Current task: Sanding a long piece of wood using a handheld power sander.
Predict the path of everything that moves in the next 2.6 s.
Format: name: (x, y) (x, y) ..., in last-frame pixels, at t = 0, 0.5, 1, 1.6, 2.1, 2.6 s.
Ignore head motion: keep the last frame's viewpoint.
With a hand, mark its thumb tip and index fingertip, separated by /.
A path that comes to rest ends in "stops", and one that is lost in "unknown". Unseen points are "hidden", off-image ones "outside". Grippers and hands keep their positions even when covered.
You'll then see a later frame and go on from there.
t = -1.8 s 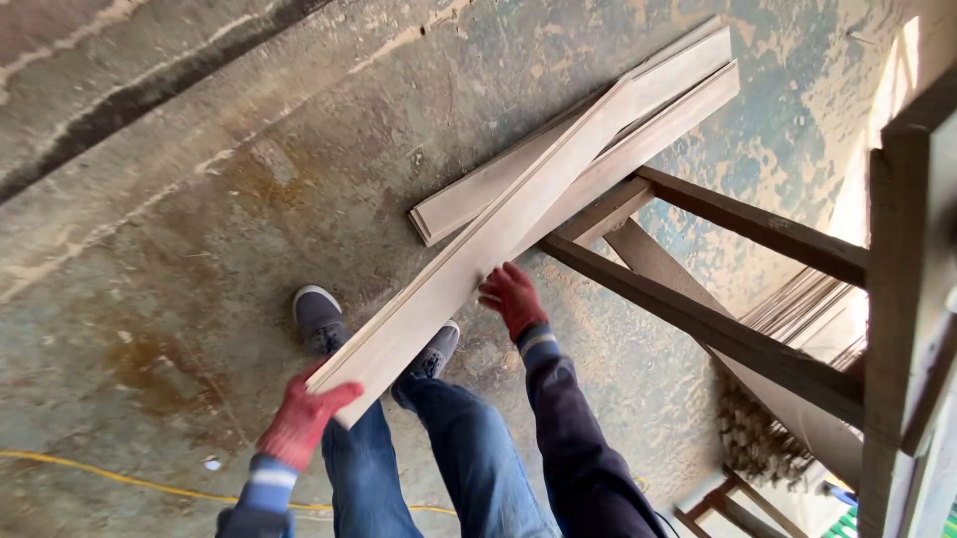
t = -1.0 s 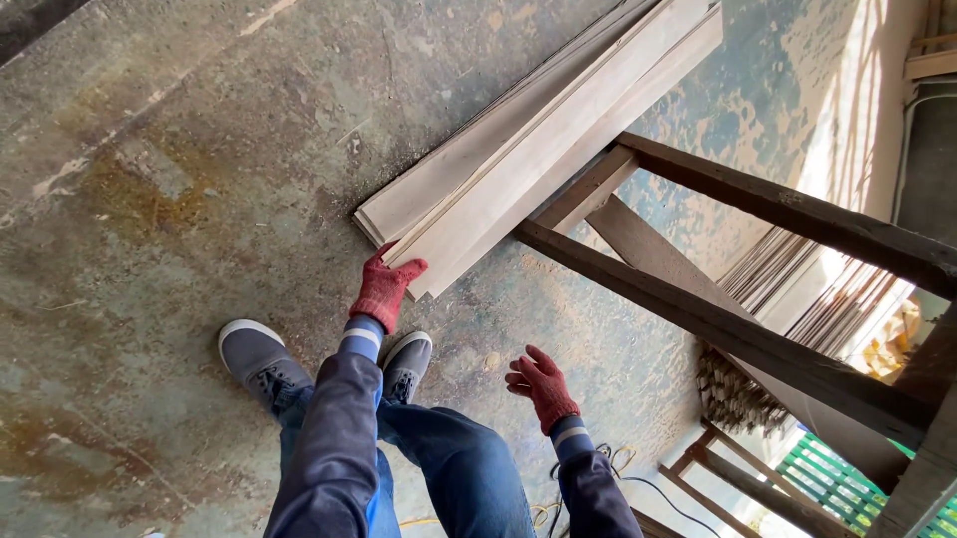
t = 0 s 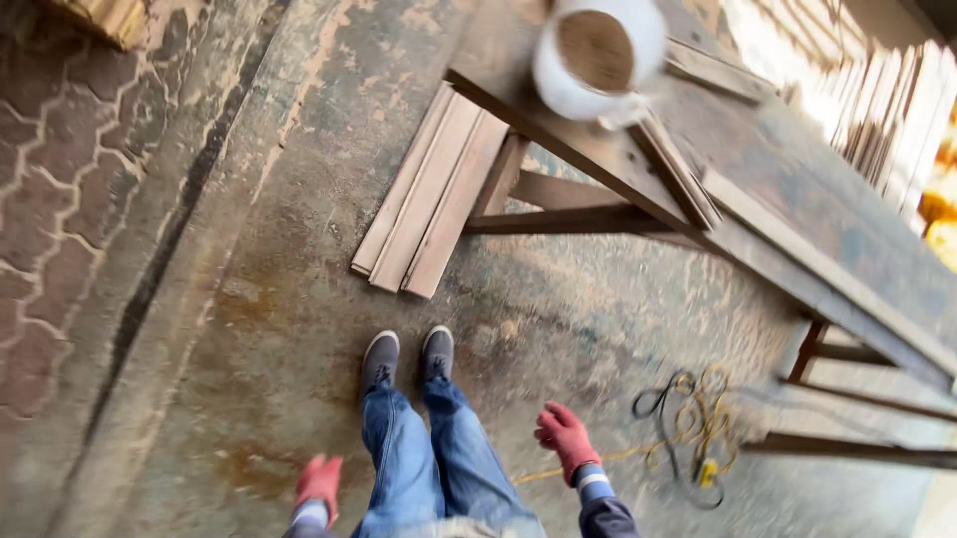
left hand: (339, 455)/(325, 455) (336, 407)/(321, 395) (331, 417)/(317, 407) (320, 385)/(332, 390) (404, 326)/(393, 315) (703, 436)/(699, 438)
right hand: (542, 415)/(542, 404) (580, 531)/(581, 523) (598, 523)/(598, 512) (593, 518)/(596, 510) outside/(573, 536) outside

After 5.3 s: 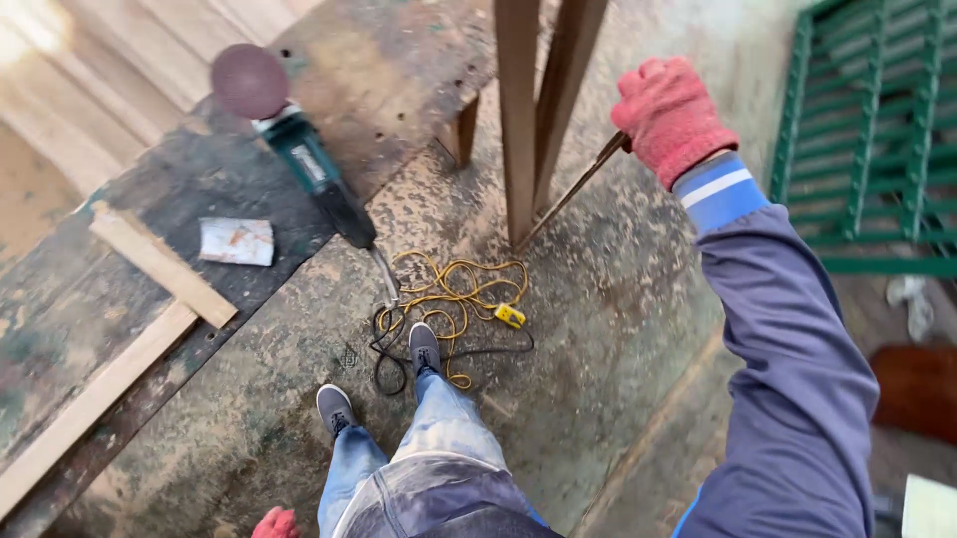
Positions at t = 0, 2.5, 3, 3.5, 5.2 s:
long pale wooden plank: (598, 164) (471, 503) (251, 442) (96, 371) (144, 443)
left hand: (298, 496)/(300, 497) outside outside outside outside

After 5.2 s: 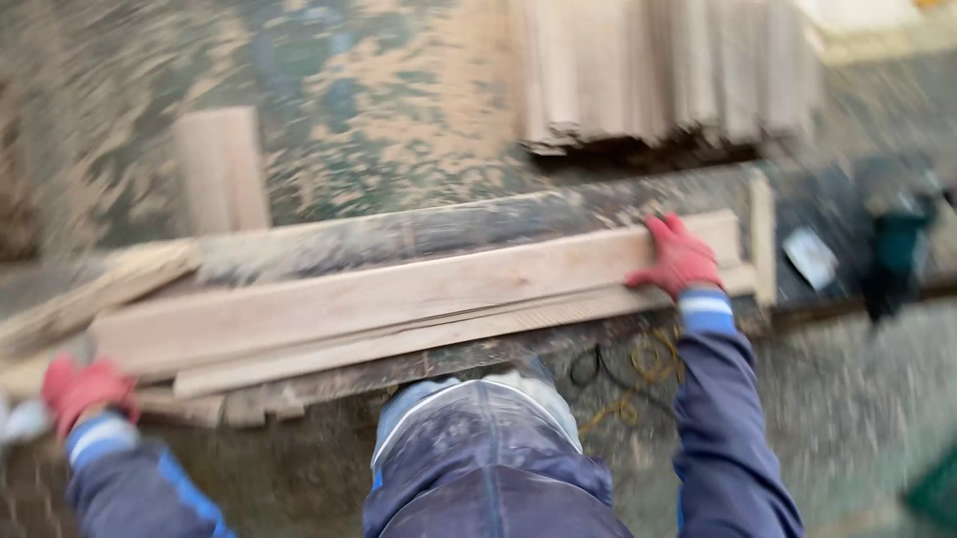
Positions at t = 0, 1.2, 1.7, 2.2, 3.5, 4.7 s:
long pale wooden plank: (419, 296) (411, 275) stops
teal handheld power sander: (897, 247) (897, 247) (897, 247) (897, 247) hidden (494, 438)
right hand: (630, 285)/(649, 217) (665, 255)/(676, 209) (698, 288)/(726, 244) (800, 368)/(841, 347) unknown

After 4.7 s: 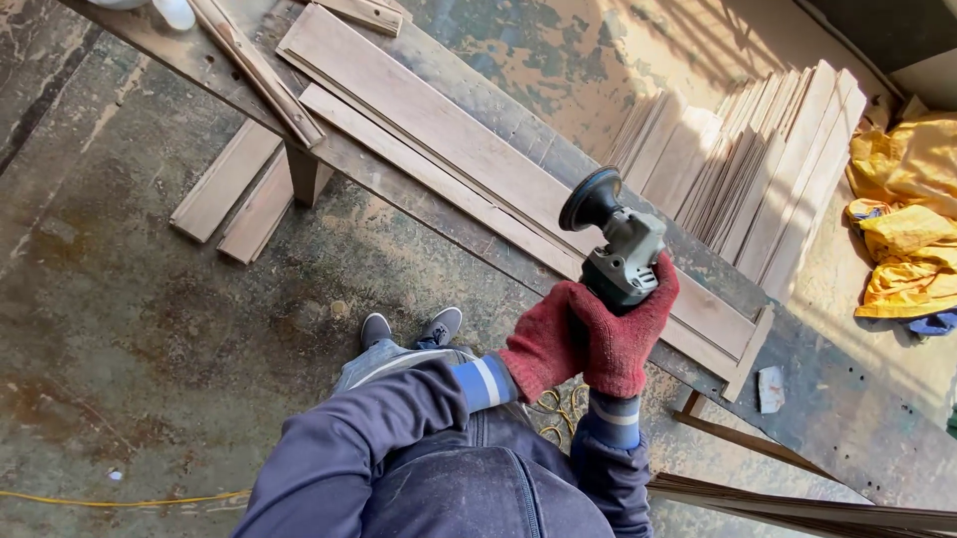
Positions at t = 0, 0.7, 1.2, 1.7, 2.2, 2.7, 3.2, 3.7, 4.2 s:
teal handheld power sander: (618, 272) (637, 286) (558, 234) (406, 122) (399, 114) (425, 131) (398, 113) (344, 64) (332, 43)
left hand: (614, 338)/(601, 307) (627, 358)/(620, 304) (578, 273)/(561, 247) (438, 157)/(426, 153) (434, 151)/(420, 149) (458, 173)/(446, 169) (434, 154)/(423, 151) (387, 100)/(378, 103) (379, 81)/(367, 87)
right hand: (567, 283)/(663, 249) (567, 381)/(577, 345) (527, 316)/(531, 298) (370, 205)/(395, 196) (360, 194)/(387, 184) (383, 206)/(406, 197) (362, 191)/(384, 178) (321, 146)/(343, 136) (316, 130)/(338, 124)

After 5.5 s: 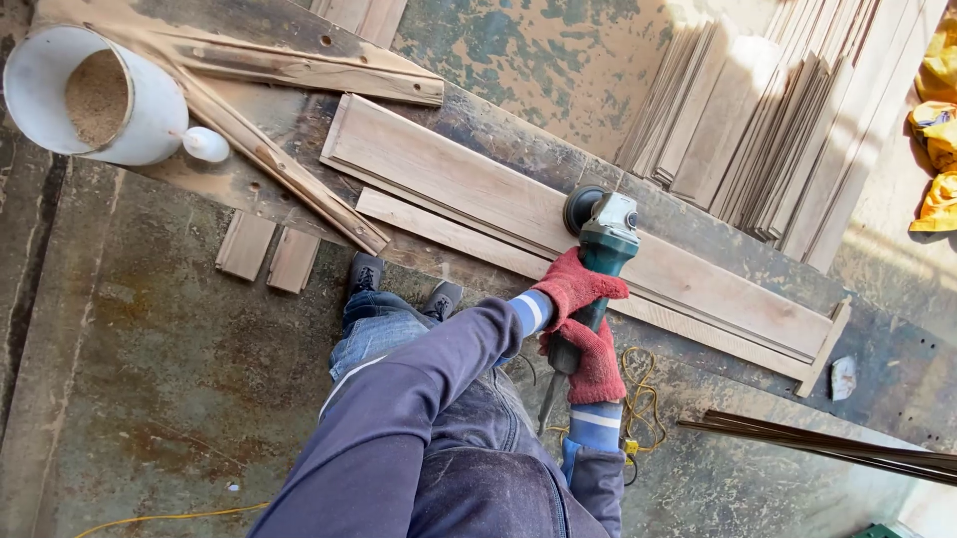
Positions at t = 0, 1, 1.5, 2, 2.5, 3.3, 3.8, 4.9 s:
teal handheld power sander: (601, 257) (484, 208) (424, 190) (389, 195) (406, 200) (524, 239) (426, 191) (450, 194)
left hand: (625, 294)/(597, 265) (520, 244)/(497, 220) (462, 218)/(443, 199) (438, 218)/(417, 202) (449, 227)/(431, 211) (548, 282)/(530, 250) (467, 220)/(448, 203) (488, 224)/(467, 205)
right hand: (564, 325)/(573, 309) (452, 294)/(465, 276) (398, 284)/(415, 261) (375, 291)/(393, 266) (394, 297)/(410, 275) (476, 313)/(490, 304) (402, 281)/(417, 264) (418, 280)/(436, 266)

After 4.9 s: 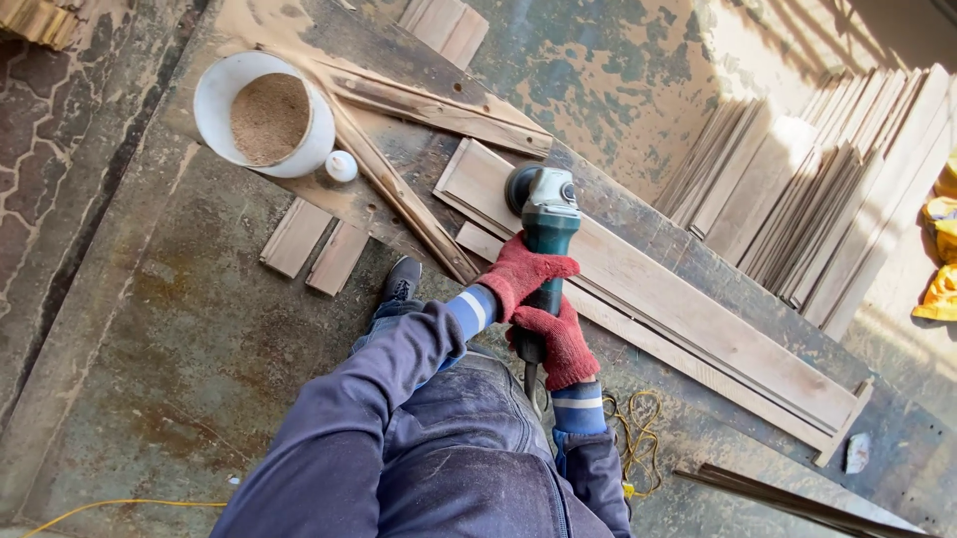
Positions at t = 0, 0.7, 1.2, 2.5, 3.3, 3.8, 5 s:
long pale wooden plank: (643, 293) (643, 293) (643, 293) (643, 293) (643, 293) (713, 241) (680, 299)
teal handheld power sander: (547, 238) (577, 260) (488, 227) (560, 259) (672, 332) (742, 376) outside
left hand: (579, 270)/(554, 248) (603, 303)/(576, 272) (523, 260)/(507, 247) (593, 290)/(568, 264) (686, 369)/(660, 331) (577, 224)/(585, 178) (577, 257)/(578, 206)
right hand: (512, 313)/(524, 301) (535, 333)/(544, 321) (469, 313)/(483, 294) (527, 334)/(538, 320) (624, 387)/(628, 377) (680, 438)/(675, 394) outside

